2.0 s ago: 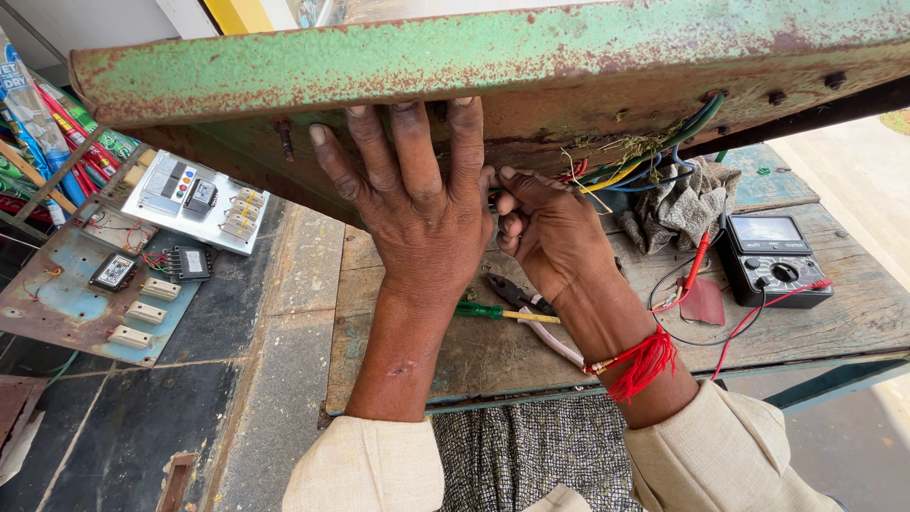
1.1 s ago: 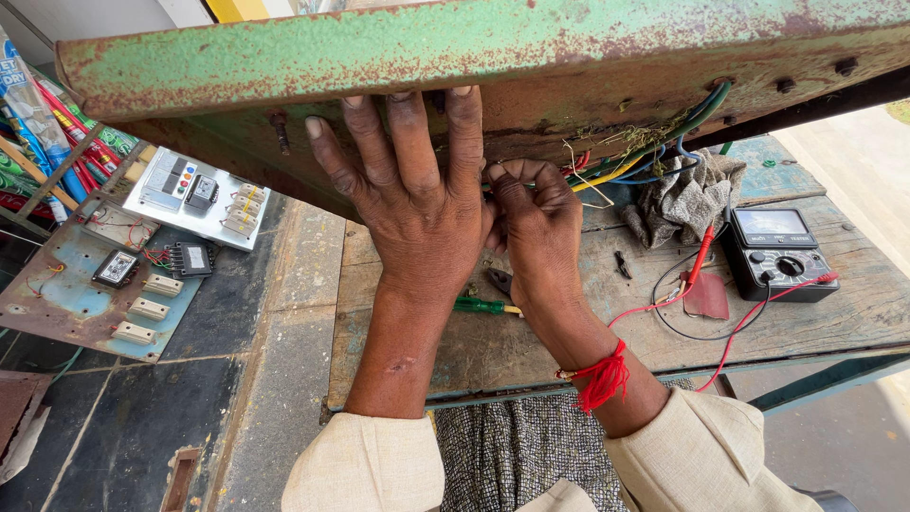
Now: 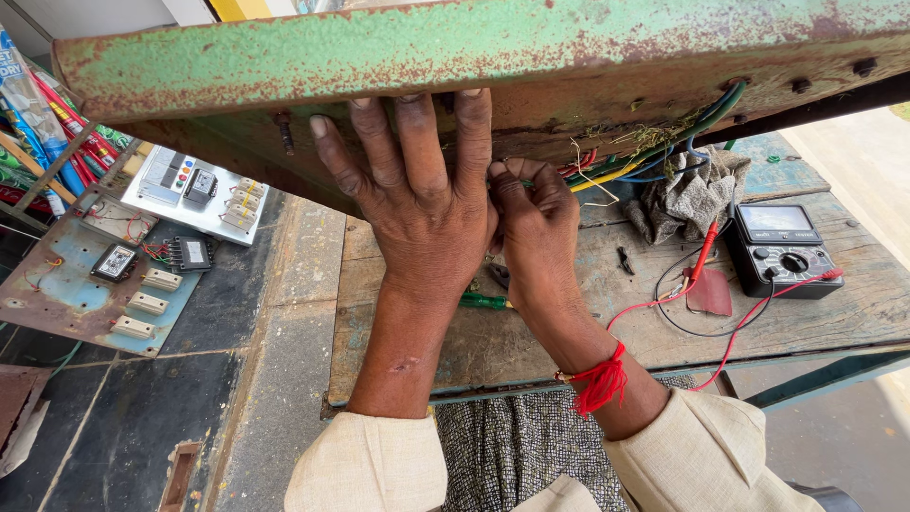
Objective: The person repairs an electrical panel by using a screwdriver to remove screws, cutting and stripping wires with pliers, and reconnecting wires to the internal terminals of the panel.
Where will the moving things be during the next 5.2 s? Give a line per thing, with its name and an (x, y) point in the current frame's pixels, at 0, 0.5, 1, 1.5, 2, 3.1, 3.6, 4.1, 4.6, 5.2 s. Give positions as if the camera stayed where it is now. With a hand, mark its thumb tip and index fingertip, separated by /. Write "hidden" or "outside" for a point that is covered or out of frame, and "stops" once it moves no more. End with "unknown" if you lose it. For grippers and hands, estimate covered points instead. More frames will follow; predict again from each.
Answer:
bundle of coloured wires: (609, 169) (607, 170) (605, 173) (604, 174) (607, 174) (592, 177) (589, 176) (615, 174) stops
left hand: (476, 159)/(464, 103) (482, 160)/(469, 103) (480, 155)/(469, 102) (481, 158)/(470, 102) (471, 159)/(472, 111) (480, 168)/(468, 125) (459, 162)/(468, 118) (459, 160)/(476, 119) (465, 166)/(482, 120) (464, 170)/(478, 129)
right hand: (507, 162)/(491, 176) (508, 160)/(495, 175) (517, 164)/(494, 180) (522, 162)/(491, 181) (507, 176)/(494, 185) (541, 344)/(554, 293) (543, 218)/(514, 231) (530, 166)/(507, 173) stops

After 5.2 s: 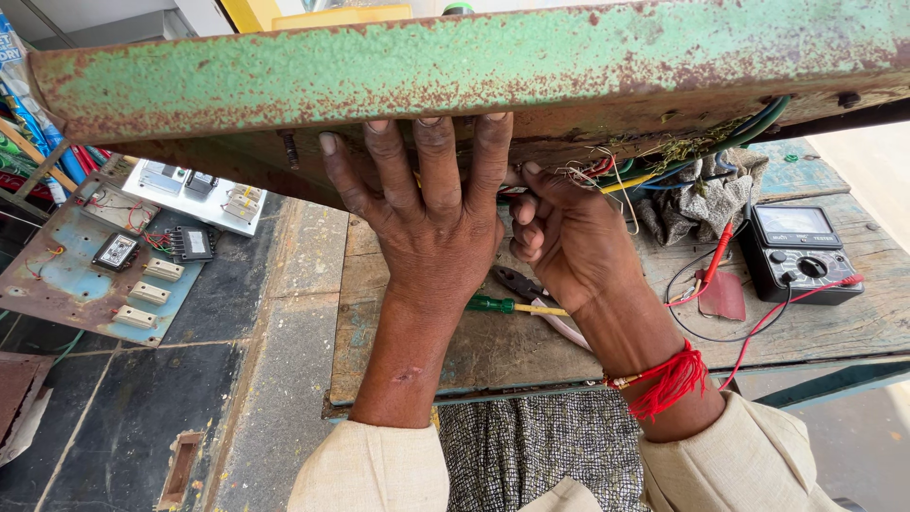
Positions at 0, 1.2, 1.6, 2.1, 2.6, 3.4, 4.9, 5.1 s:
rusty green metal electrical panel: (506, 107) (508, 94) (507, 79) (509, 65) (508, 32) (498, 39) (490, 30) (489, 29)
bundle of coloured wires: (633, 176) (634, 170) (631, 166) (637, 155) (632, 133) (628, 129) (620, 107) (619, 107)
left hand: (473, 170)/(490, 130) (494, 169)/(493, 117) (475, 152)/(483, 102) (486, 139)/(479, 75) (487, 124)/(462, 94) (496, 144)/(491, 135) (503, 109)/(481, 138) (501, 113)/(483, 131)
right hand: (536, 165)/(514, 176) (524, 172)/(519, 172) (523, 160)/(516, 166) (524, 151)/(503, 165) (505, 133)/(498, 142) (517, 145)/(506, 146) (525, 131)/(521, 130) (526, 130)/(522, 129)

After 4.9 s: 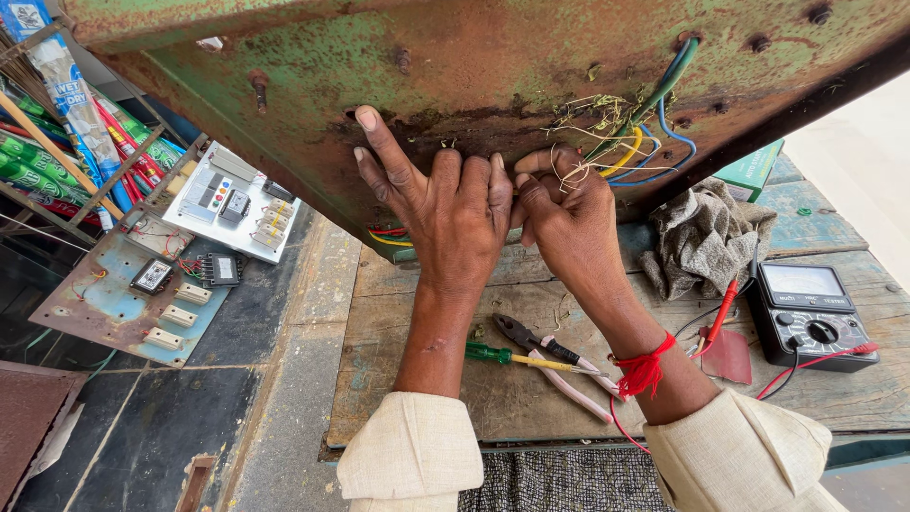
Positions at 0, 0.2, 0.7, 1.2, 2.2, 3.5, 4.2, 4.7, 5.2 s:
left hand: (497, 155)/(476, 183) (496, 159)/(478, 176) (501, 152)/(483, 167) (495, 156)/(481, 160) (506, 155)/(485, 165) (505, 152)/(484, 154) (501, 149)/(482, 166) (500, 146)/(482, 170) (501, 147)/(482, 162)

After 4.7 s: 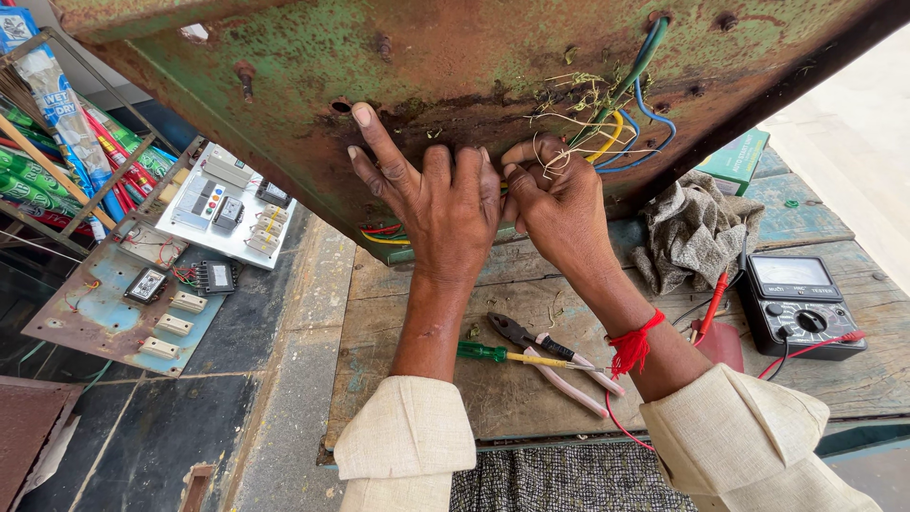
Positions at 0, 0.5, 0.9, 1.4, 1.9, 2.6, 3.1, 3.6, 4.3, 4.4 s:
rusty green metal electrical panel: (466, 71) (464, 74) (465, 76) (467, 80) (464, 85) (466, 103) stops
bundle of coloured wires: (599, 141) (597, 142) (598, 141) (575, 165) (571, 172) (584, 178) (569, 184) stops
left hand: (485, 149)/(468, 173) (485, 150)/(467, 166) (481, 152)/(471, 167) (477, 153)/(469, 159) (479, 165)/(466, 167) (478, 173)/(469, 183) stops
right hand: (508, 167)/(505, 169) (508, 169)/(505, 169) (508, 169)/(505, 171) (517, 224)/(506, 216) (568, 312)/(589, 306) (607, 220)/(609, 198) (571, 198)/(624, 157) stops

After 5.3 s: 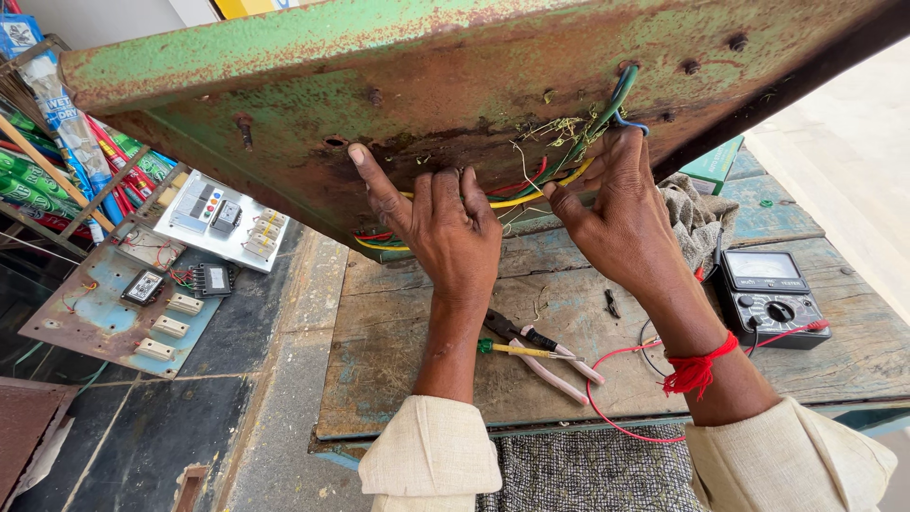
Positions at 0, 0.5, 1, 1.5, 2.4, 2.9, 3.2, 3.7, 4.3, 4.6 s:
rusty green metal electrical panel: (449, 108) (455, 102) (460, 107) (471, 123) (496, 116) (503, 126) (490, 117) (497, 110) (512, 96) (499, 97)
bundle of coloured wires: (547, 179) (549, 178) (549, 178) (551, 186) (557, 180) (551, 186) (541, 178) (542, 187) (526, 167) (498, 161)
green-handled screwdriver: (503, 348) (503, 348) (503, 348) (501, 341) (566, 310) (889, 294) (833, 290) (849, 301) stops
pink-handled pliers: (522, 340) (522, 340) (522, 340) (522, 329) (570, 333) (869, 302) (839, 317) (860, 343) stops
left hand: (467, 172)/(461, 183) (462, 184)/(450, 173) (466, 160)/(462, 174) (463, 171)/(463, 190) (465, 176)/(464, 197) (456, 188)/(462, 199) (462, 176)/(461, 192) (470, 170)/(462, 186) (445, 145)/(444, 159) (418, 127)/(417, 137)
right hand: (549, 188)/(601, 151) (557, 187)/(599, 150) (577, 254)/(593, 219) (513, 352)/(517, 329) (562, 347)/(588, 332) (850, 304)/(875, 352) (836, 312)/(843, 320) (714, 158)/(776, 96) (702, 113)/(726, 85) (688, 109)/(707, 79)

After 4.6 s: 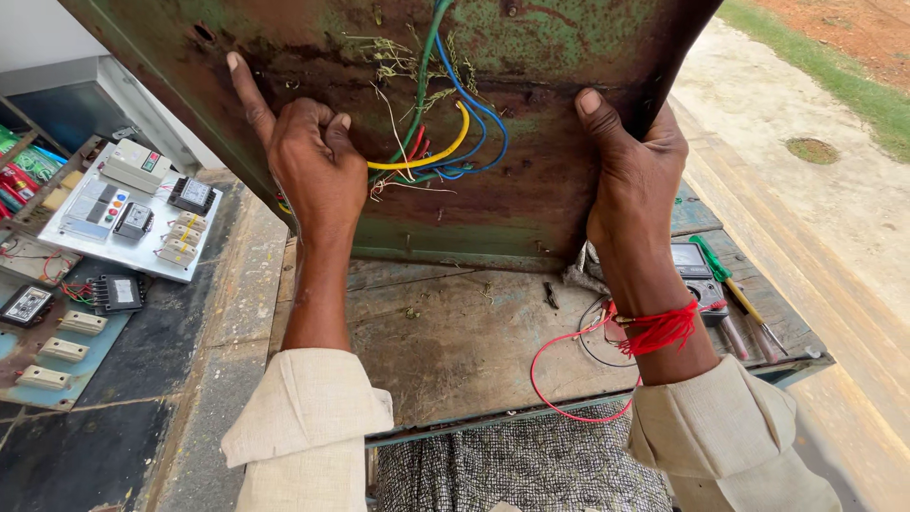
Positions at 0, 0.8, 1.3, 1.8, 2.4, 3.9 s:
rusty green metal electrical panel: (412, 85) (433, 114) (409, 117) (384, 139) (414, 137) (294, 166)
bundle of coloured wires: (419, 154) (393, 185) (382, 191) (376, 209) (368, 222) hidden
left hand: (335, 118)/(333, 127) (306, 144)/(303, 139) (298, 147)/(294, 148) (290, 163)/(286, 166) (273, 181)/(266, 179) (311, 119)/(311, 116)
right hand: (586, 98)/(603, 72) (613, 144)/(578, 107) (548, 103)/(534, 79) (494, 94)/(482, 71) (459, 101)/(448, 79) (384, 101)/(357, 83)

